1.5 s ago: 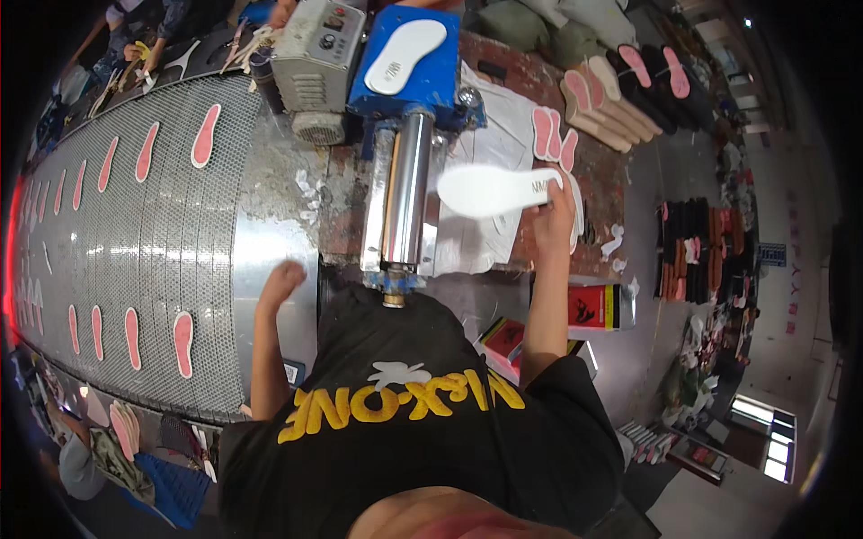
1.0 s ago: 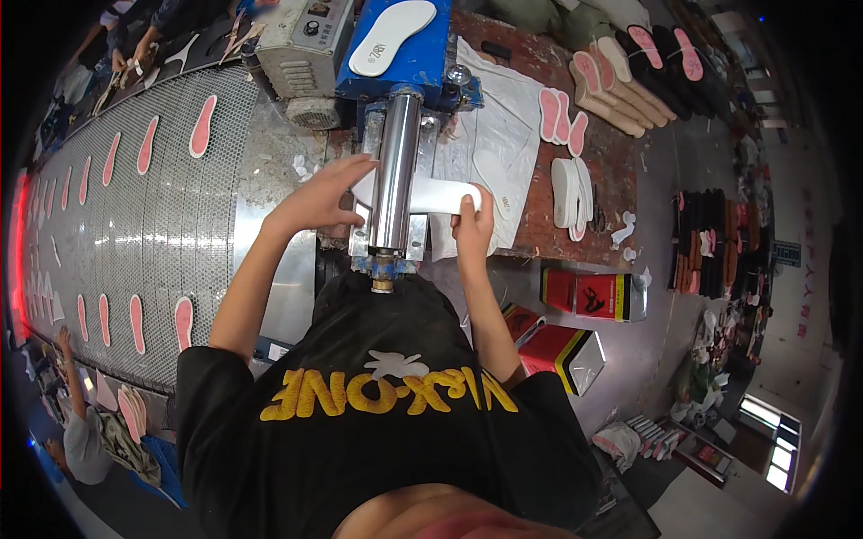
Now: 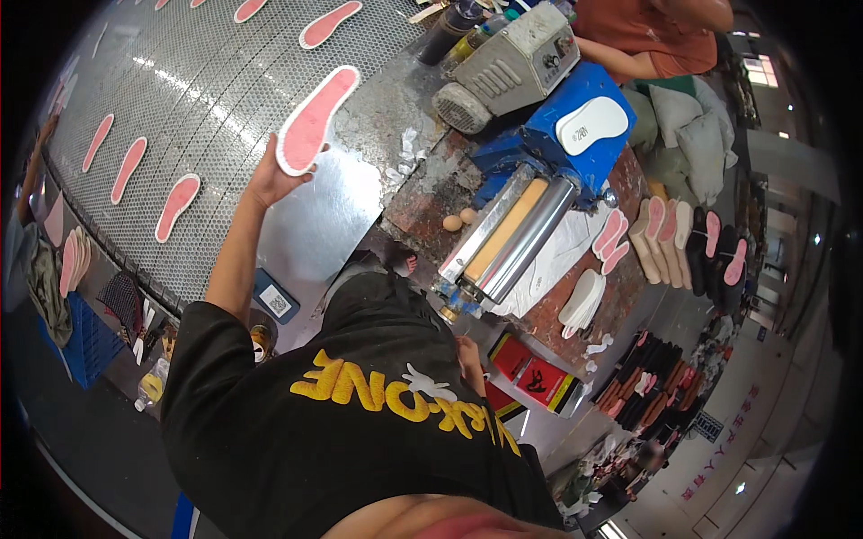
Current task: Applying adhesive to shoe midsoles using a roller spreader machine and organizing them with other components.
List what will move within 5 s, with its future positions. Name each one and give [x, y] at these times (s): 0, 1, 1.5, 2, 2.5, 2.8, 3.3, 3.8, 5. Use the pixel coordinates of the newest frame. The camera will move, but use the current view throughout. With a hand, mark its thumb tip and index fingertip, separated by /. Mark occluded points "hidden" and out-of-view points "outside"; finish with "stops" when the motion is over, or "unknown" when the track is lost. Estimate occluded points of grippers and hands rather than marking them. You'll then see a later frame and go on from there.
white midsole with pink insert: [317, 119] [385, 66] [356, 45] stops
white midsole with pink insert: [545, 259] [545, 259] [545, 259] [545, 255] [553, 276] [529, 246] [420, 165] [373, 189] [198, 217]
left hand: [274, 130]/[316, 130] [370, 71]/[368, 76] [342, 100]/[342, 99] [339, 234]/[339, 237] [468, 222]/[489, 191] [472, 231]/[511, 196] [407, 203]/[415, 163] [376, 203]/[384, 176] [311, 225]/[316, 226]
right hand: [457, 335]/[451, 339] [438, 363]/[436, 360] [489, 315]/[490, 315] [523, 281]/[541, 282] [547, 302]/[566, 282] [532, 275]/[556, 258] [463, 316]/[460, 317] [456, 315]/[453, 315] [453, 305]/[449, 308]

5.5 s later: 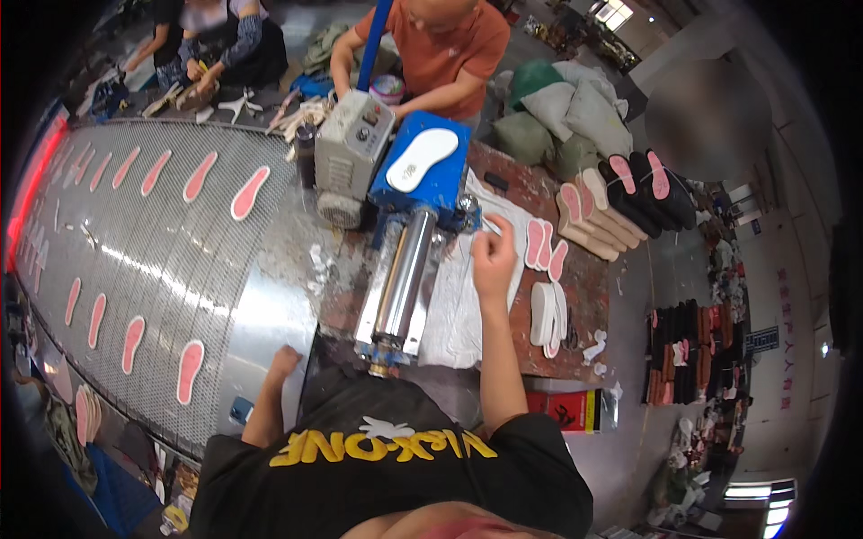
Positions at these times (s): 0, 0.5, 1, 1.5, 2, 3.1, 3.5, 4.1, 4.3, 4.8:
white midsole with pink insert: [421, 158] [435, 160] [481, 243] [426, 290] [345, 269] [255, 238] [260, 215] [288, 196] stops
left hand: [304, 357]/[301, 357] [317, 355]/[306, 354] [294, 348]/[293, 351] [372, 293]/[397, 254] [309, 298]/[323, 257] [238, 260]/[244, 263] [250, 242]/[243, 237] [275, 222]/[277, 220] [269, 217]/[271, 217] [262, 278]/[263, 277]
right hand: [483, 238]/[491, 224] [410, 175]/[447, 153] [538, 267]/[532, 260] [474, 299]/[464, 295] [444, 370]/[436, 373] [432, 412]/[428, 413] [426, 419]/[422, 420] [429, 431]/[424, 430] [422, 428]/[418, 427] [489, 364]/[494, 360]

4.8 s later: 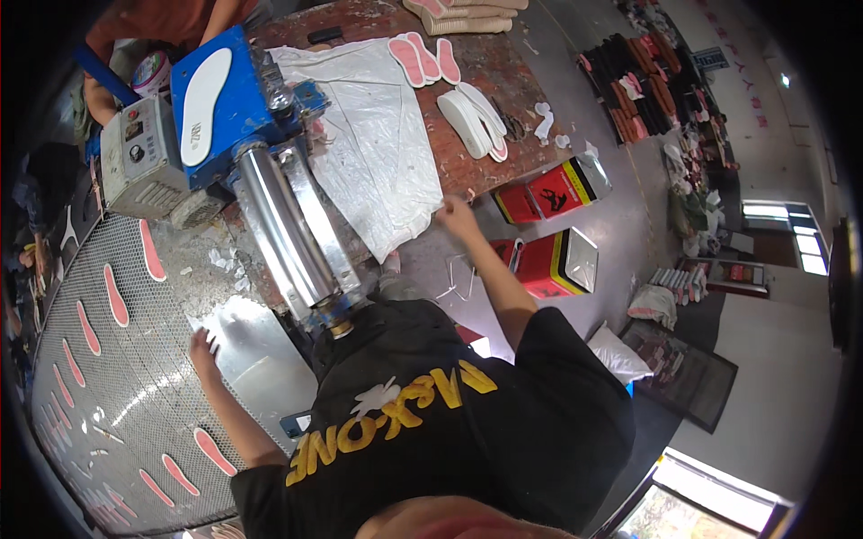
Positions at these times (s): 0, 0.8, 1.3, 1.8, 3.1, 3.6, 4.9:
stack of white midsoles: [465, 123] [417, 161] [472, 223] [483, 176] [411, 172] [413, 184] [413, 184]
white midsole with pink insert: hidden hidden hidden hidden hidden [314, 235] [232, 383]
left hand: [201, 333]/[202, 328] [405, 212]/[390, 181] [510, 230]/[495, 196] [444, 216]/[436, 180] [369, 274]/[338, 258] [281, 281]/[255, 242] [237, 386]/[234, 373]
right hand: [440, 210]/[442, 201] [452, 171]/[434, 152] [438, 240]/[420, 218] [511, 142]/[494, 103] [418, 181]/[428, 157] [352, 219]/[329, 179] [423, 272]/[416, 277]

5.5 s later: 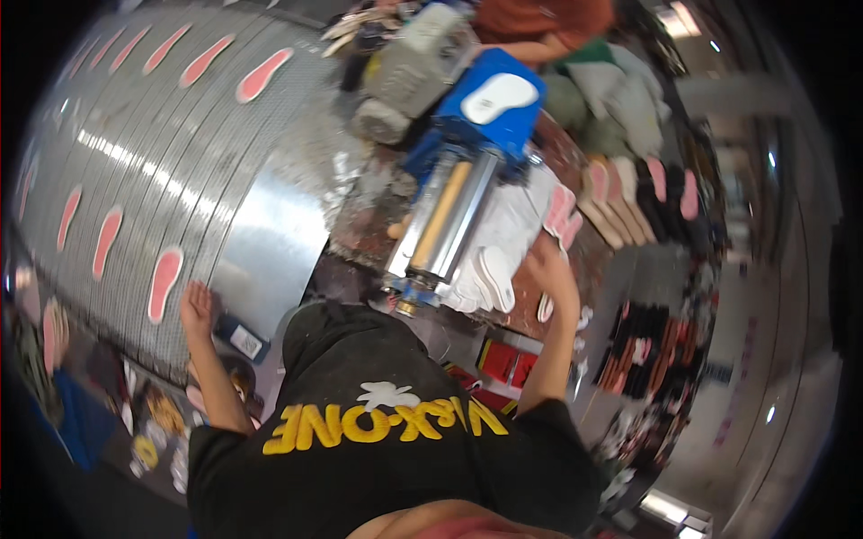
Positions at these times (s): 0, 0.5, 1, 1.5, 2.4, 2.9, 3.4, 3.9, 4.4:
white midsole with pink insert: [498, 97] [518, 96] [526, 203] [480, 240] [265, 134] [305, 91] [340, 82] stops
left hand: [195, 282]/[202, 276] [294, 272]/[283, 268] [280, 277]/[278, 265] [411, 235]/[449, 193] [228, 145]/[252, 150] [278, 97]/[285, 104] [294, 95]/[290, 92] [289, 220]/[292, 224] [314, 280]/[313, 263]
right hand: [525, 266]/[529, 256] [480, 105]/[526, 99] [578, 224]/[576, 218] [506, 257]/[497, 248] [429, 355]/[425, 349] [410, 375]/[410, 370] [416, 366]/[412, 368] [501, 301]/[517, 294] [512, 296]/[530, 284]

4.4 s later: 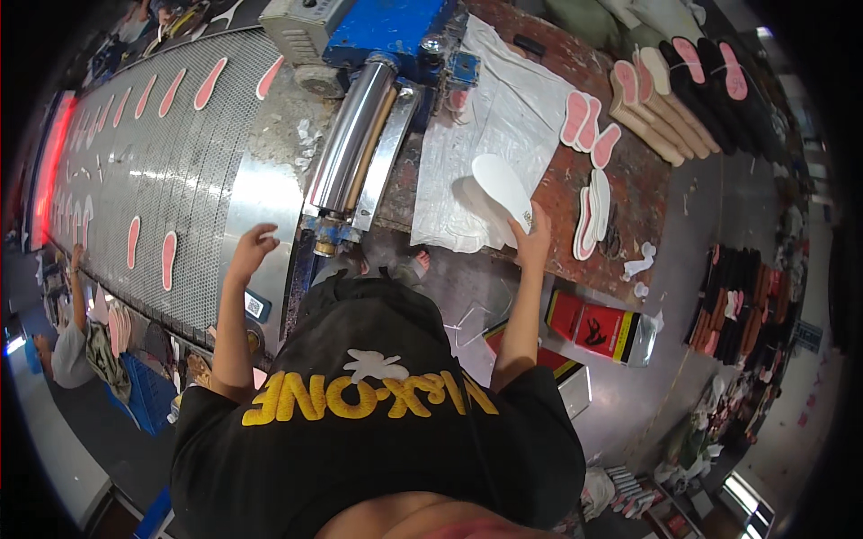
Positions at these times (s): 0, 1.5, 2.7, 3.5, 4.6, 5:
white midsole with pink insert: [504, 191] [246, 244] [184, 269] stops
white midsole with pink insert: [574, 117] [574, 117] [574, 117] [570, 119] [537, 119] [537, 119]
white midsole with pink insert: hidden hidden hidden hidden [485, 234] [542, 145]
left hand: [274, 243]/[275, 228] [232, 254]/[237, 246] [314, 257]/[316, 261] [414, 252]/[415, 251] [467, 189]/[470, 186] [501, 141]/[505, 111]
right hand: [510, 221]/[531, 203] [435, 276]/[433, 277] [459, 230]/[460, 226] [568, 125]/[597, 124] [508, 229]/[497, 214] [535, 149]/[540, 139]

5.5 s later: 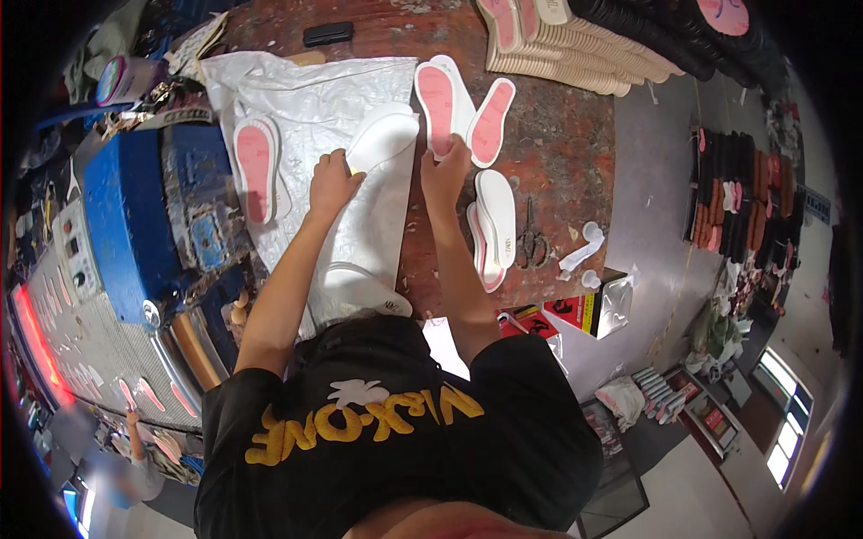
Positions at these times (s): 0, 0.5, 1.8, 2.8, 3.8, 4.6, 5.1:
white midsole with pink insert: [378, 137] [369, 177] hidden hidden hidden hidden hidden
white midsole with pink insert: [382, 146] [370, 172] hidden hidden hidden hidden hidden
white midsole with pink insert: [436, 108] [443, 112] [91, 256] [115, 273] stops
white midsole with pink insert: hidden hidden hidden [211, 426] [140, 356] [128, 245] [122, 250]
left hand: [356, 174]/[342, 155] [368, 194]/[364, 185] [207, 418]/[199, 410] [203, 389]/[182, 364] [147, 350]/[157, 336] [134, 244]/[143, 236] [167, 309]/[172, 302]
right hand: [428, 152]/[450, 137] [444, 145]/[451, 130] [106, 275]/[112, 242] [259, 386]/[239, 367] [372, 354]/[369, 351] [360, 389]/[362, 385] [371, 325]/[380, 312]

